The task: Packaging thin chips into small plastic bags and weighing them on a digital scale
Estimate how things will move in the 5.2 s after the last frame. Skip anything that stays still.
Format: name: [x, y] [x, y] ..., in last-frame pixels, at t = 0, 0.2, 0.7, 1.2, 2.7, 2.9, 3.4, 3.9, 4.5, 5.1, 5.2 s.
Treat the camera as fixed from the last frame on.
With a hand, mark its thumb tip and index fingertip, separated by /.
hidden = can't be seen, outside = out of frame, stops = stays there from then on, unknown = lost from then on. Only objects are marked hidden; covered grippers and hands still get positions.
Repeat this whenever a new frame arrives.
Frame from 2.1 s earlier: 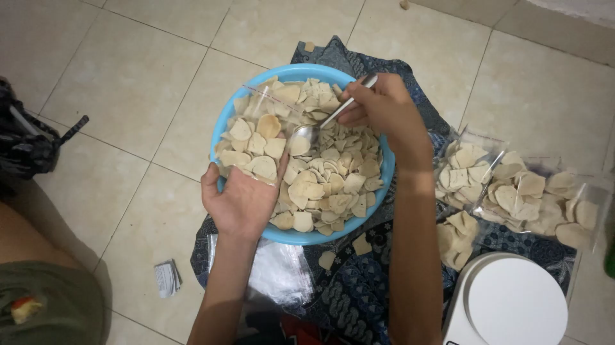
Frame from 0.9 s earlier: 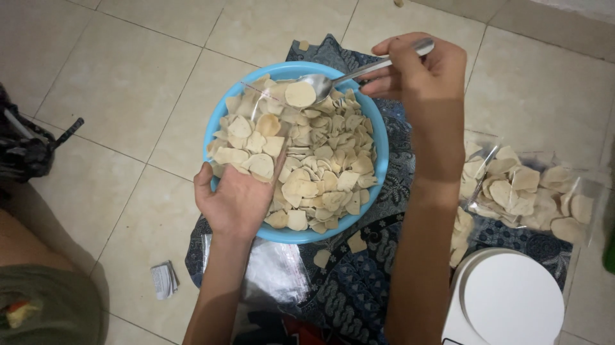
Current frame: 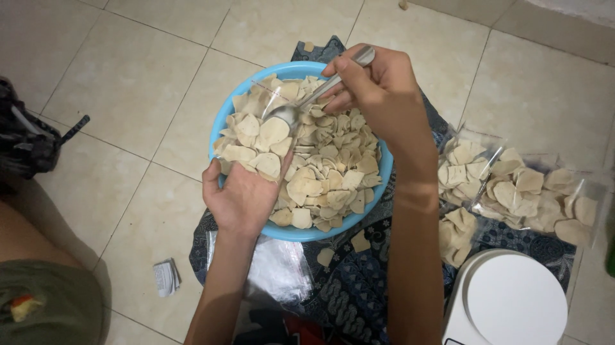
metal spoon: [317, 93] [314, 96] [318, 93] [360, 56] [337, 113] [329, 119] [325, 108] [332, 99] [346, 104] stops
clear plastic bag of chips: [258, 135] [257, 135] [257, 134] [255, 135] [241, 136] [242, 136] [237, 137] [241, 135] [248, 133] [238, 136] [235, 137]
round pale chip: [275, 130] [272, 137] [277, 148] [275, 147] [259, 151] [260, 150] [257, 152] [262, 150] [266, 149] [257, 151] [254, 153]
left hand: [216, 158]/[248, 118] [215, 157]/[248, 119] [216, 157]/[249, 120] [241, 160]/[252, 123] [242, 150]/[249, 135] [250, 152]/[245, 158] [243, 155]/[245, 153] [245, 156]/[252, 134] [254, 156]/[252, 151] [244, 154]/[242, 146] [242, 155]/[236, 151]
right hand: [335, 59]/[322, 75] [328, 65]/[318, 79] [336, 64]/[320, 76] [404, 30]/[383, 39] [346, 76]/[347, 97] [349, 80]/[336, 97] [352, 66]/[334, 87] [341, 70]/[337, 92] [362, 70]/[352, 87] [348, 72]/[338, 97] [358, 70]/[347, 91]

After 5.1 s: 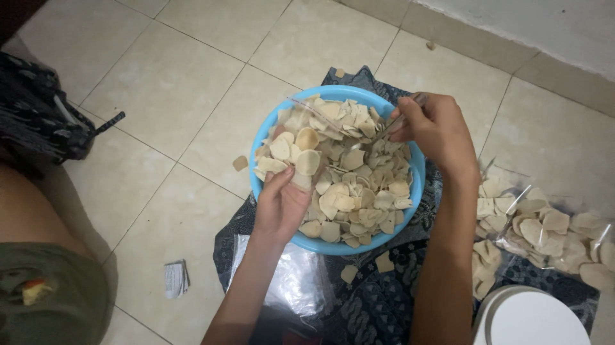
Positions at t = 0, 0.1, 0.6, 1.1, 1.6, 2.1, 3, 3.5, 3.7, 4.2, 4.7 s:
metal spoon: [392, 127] [396, 127] [419, 109] [410, 97] [345, 117] [414, 95] [387, 121] [381, 88] [376, 93] [379, 104] [382, 108]
angular pale chip: hidden hidden [356, 125] [340, 105] [295, 146] [289, 153] [285, 155] [284, 153] [284, 153] [284, 147] [280, 148]
left hand: [295, 163]/[295, 155] [296, 163]/[291, 159] [287, 158]/[297, 135] [301, 169]/[306, 143] [305, 168]/[309, 151] [291, 161]/[302, 150] [282, 159]/[296, 139] [282, 159]/[290, 134] [280, 159]/[290, 135] [271, 156]/[290, 136] [267, 156]/[285, 138]
right hand: [401, 100]/[386, 121] [409, 99]/[395, 116] [449, 80]/[428, 96] [448, 70]/[423, 81] [376, 88]/[357, 98] [460, 68]/[435, 79] [409, 97]/[392, 108] [410, 77]/[389, 79] [404, 81]/[385, 85] [412, 85]/[391, 95] [414, 87]/[392, 99]

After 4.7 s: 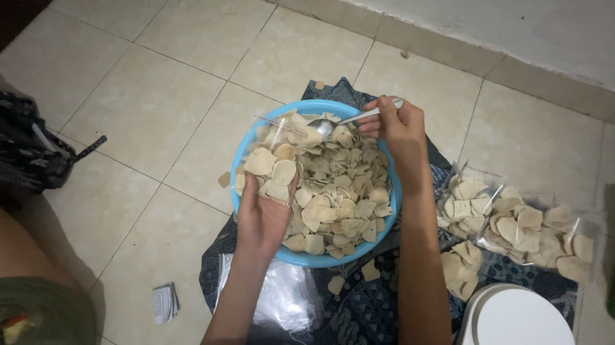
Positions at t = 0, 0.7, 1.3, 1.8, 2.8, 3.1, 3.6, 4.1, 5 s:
metal spoon: [356, 118] [364, 128] [389, 111] [379, 110] [344, 120] [343, 113] [396, 111] [390, 111] [391, 117]
oval yellowish chip: hidden [320, 147] [331, 126] [316, 130] [294, 149] [293, 154] stops
left hand: [246, 172]/[265, 152] [265, 179]/[269, 149] [263, 180]/[269, 148] [253, 180]/[273, 148] [248, 178]/[268, 147] [247, 178]/[266, 147] [239, 178]/[264, 150] stops
right hand: [384, 96]/[365, 109] [393, 103]/[377, 116] [428, 89]/[408, 101] [420, 83]/[393, 98] [373, 93]/[355, 105] [377, 93]/[359, 98] [437, 89]/[411, 99] [416, 93]/[394, 99] [418, 96]/[396, 106]

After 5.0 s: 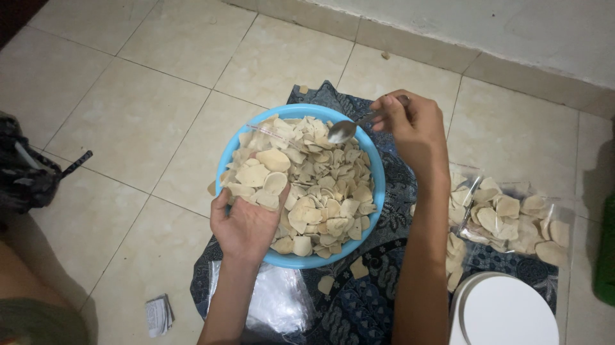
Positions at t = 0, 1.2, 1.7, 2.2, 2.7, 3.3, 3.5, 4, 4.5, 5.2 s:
metal spoon: [367, 118] [359, 120] [357, 123] [369, 125] [365, 123] [354, 133] [356, 131] [347, 131] [341, 137] [335, 136]
right hand: [390, 96]/[371, 106] [377, 101]/[359, 109] [372, 104]/[357, 116] [394, 106]/[376, 117] [394, 100]/[375, 110] [382, 110]/[367, 121] [384, 106]/[369, 116] [363, 109]/[346, 120] [356, 120]/[342, 126] [350, 121]/[334, 127]

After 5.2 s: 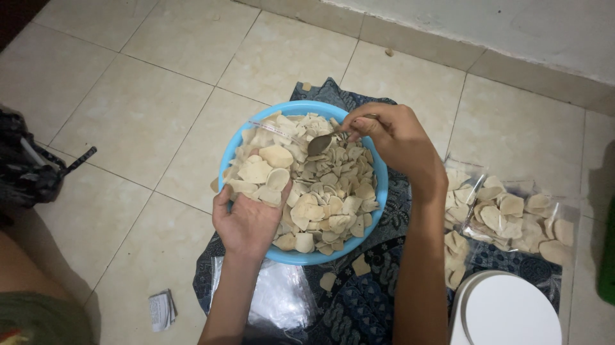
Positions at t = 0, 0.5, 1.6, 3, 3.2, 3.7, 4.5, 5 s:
metal spoon: [338, 132] [329, 142] [348, 134] [337, 143] [346, 141] [357, 119] [318, 124] [293, 136]
small beige chip: hidden hidden hidden hidden hidden [305, 137] [268, 140] [249, 157]
left hand: [221, 182]/[250, 156] [222, 183]/[251, 155] [222, 183]/[251, 155] [222, 183]/[249, 156] [220, 184]/[249, 155] [237, 180]/[252, 150] [247, 176]/[260, 155] [253, 177]/[265, 157]
right hand: [354, 118]/[338, 123] [330, 132]/[320, 137] [363, 109]/[350, 125] [347, 113]/[338, 137] [366, 111]/[352, 128] [383, 92]/[366, 108] [339, 97]/[326, 110] [306, 129]/[295, 125]

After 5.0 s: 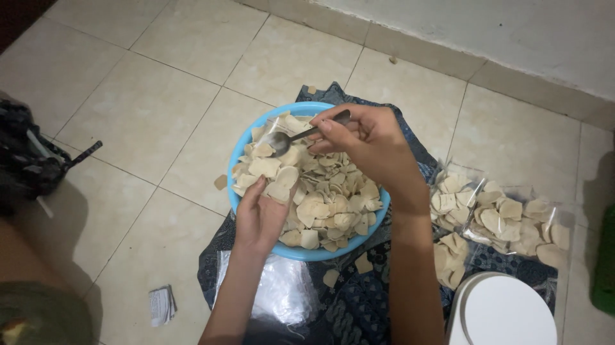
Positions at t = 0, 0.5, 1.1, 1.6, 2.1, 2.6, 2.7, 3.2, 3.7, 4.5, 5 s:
metal spoon: [307, 132] [318, 112] [348, 120] [333, 122] [341, 127] [342, 134] [344, 134] [360, 121] [375, 104] [340, 124] [337, 126]
cracked pale chip: hidden hidden hidden hidden hidden hidden hidden [313, 140] [315, 111] [287, 148] [283, 154]
left hand: [262, 173]/[273, 154] [258, 175]/[271, 157] [252, 171]/[267, 155] [256, 173]/[268, 155] [265, 180]/[265, 151] [264, 179]/[263, 150] [263, 179]/[262, 149] [262, 177]/[262, 149] [261, 173]/[266, 150] stops
right hand: [321, 126]/[309, 122] [343, 111]/[330, 106] [364, 104]/[353, 103] [347, 114]/[331, 112] [357, 107]/[341, 114] [357, 114]/[346, 123] [363, 113]/[352, 121] [382, 101]/[370, 108] [408, 87]/[392, 91] [358, 100]/[346, 109] [357, 104]/[343, 111]

